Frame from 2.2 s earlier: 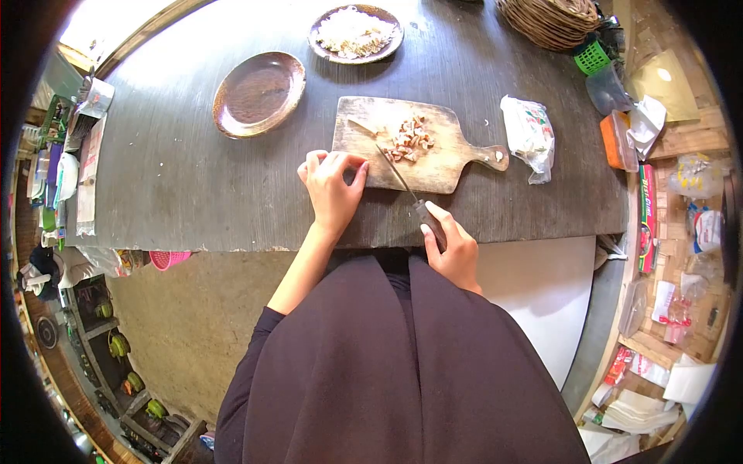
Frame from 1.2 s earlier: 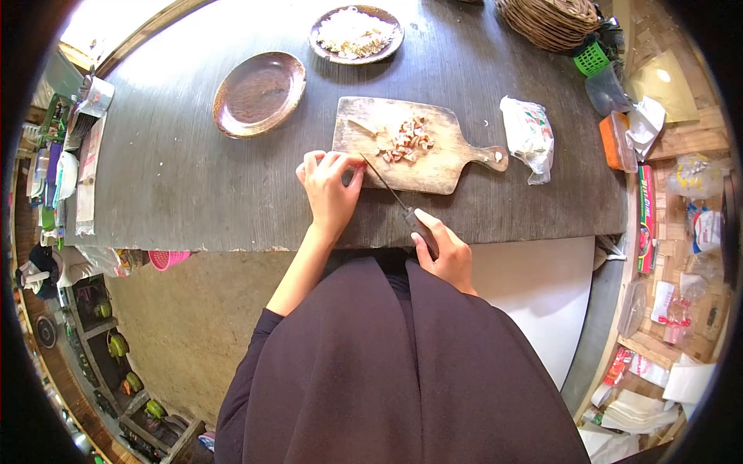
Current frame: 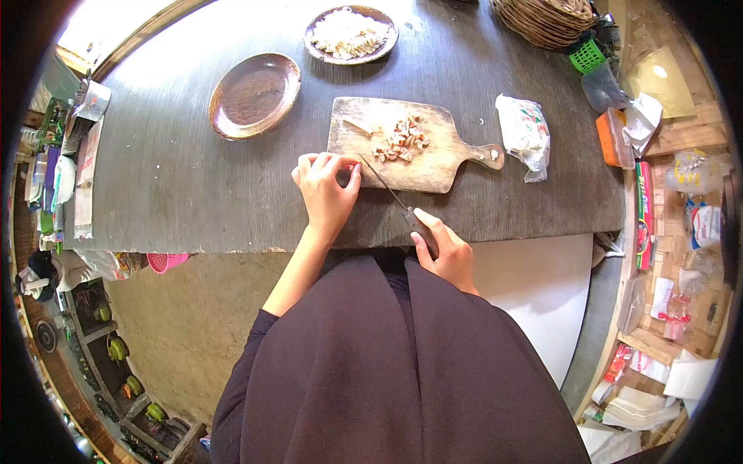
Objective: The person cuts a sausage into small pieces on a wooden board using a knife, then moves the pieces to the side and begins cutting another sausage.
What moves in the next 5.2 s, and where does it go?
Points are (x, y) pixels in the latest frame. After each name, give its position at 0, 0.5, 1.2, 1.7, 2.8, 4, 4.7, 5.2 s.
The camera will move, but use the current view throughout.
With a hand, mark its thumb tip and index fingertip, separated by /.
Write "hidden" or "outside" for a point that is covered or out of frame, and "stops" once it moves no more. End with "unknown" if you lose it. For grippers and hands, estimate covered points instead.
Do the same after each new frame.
black-handled knife: (402, 205) (401, 206) (396, 205) (414, 201) (404, 207) (402, 206) (407, 205) (422, 195)
brown sausage strip: (353, 166) (353, 165) (353, 165) (352, 166) (358, 162) (356, 163) (356, 163) (376, 153)
right hand: (414, 235)/(419, 208) (412, 236)/(417, 210) (408, 232)/(412, 206) (423, 230)/(429, 204) (414, 234)/(419, 208) (413, 235)/(417, 207) (418, 234)/(423, 209) (432, 226)/(439, 203)

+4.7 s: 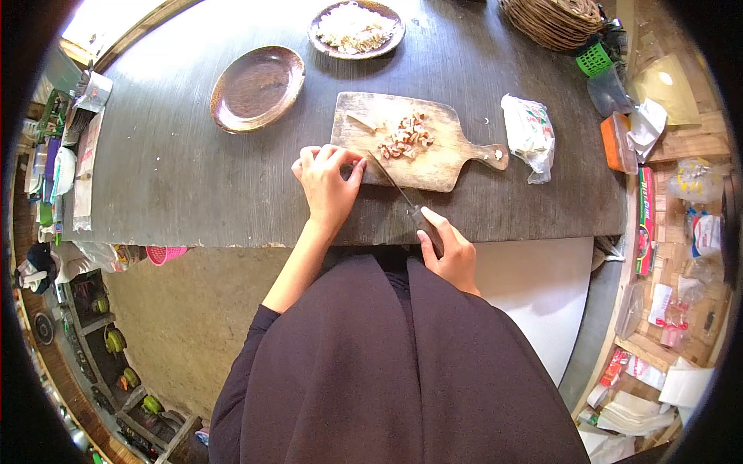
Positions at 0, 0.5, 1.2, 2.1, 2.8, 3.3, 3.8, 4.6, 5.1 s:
black-handled knife: (410, 203) (425, 194) hidden (417, 194) (413, 198) (414, 196) (411, 197) (405, 197) (404, 196)
brown sausage strip: (359, 159) (380, 149) hidden hidden hidden hidden hidden hidden hidden
brown sausage strip: (361, 122) (361, 122) (364, 124) (361, 155) (358, 155) (351, 154) (358, 155) stops
left hand: (361, 163)/(356, 162) (378, 153)/(375, 149) (360, 132)/(362, 120) (363, 158)/(358, 152) (362, 157)/(358, 150) (357, 156)/(354, 151) (366, 157)/(362, 151) stops
right hand: (420, 233)/(426, 208) (434, 226)/(442, 202) unknown

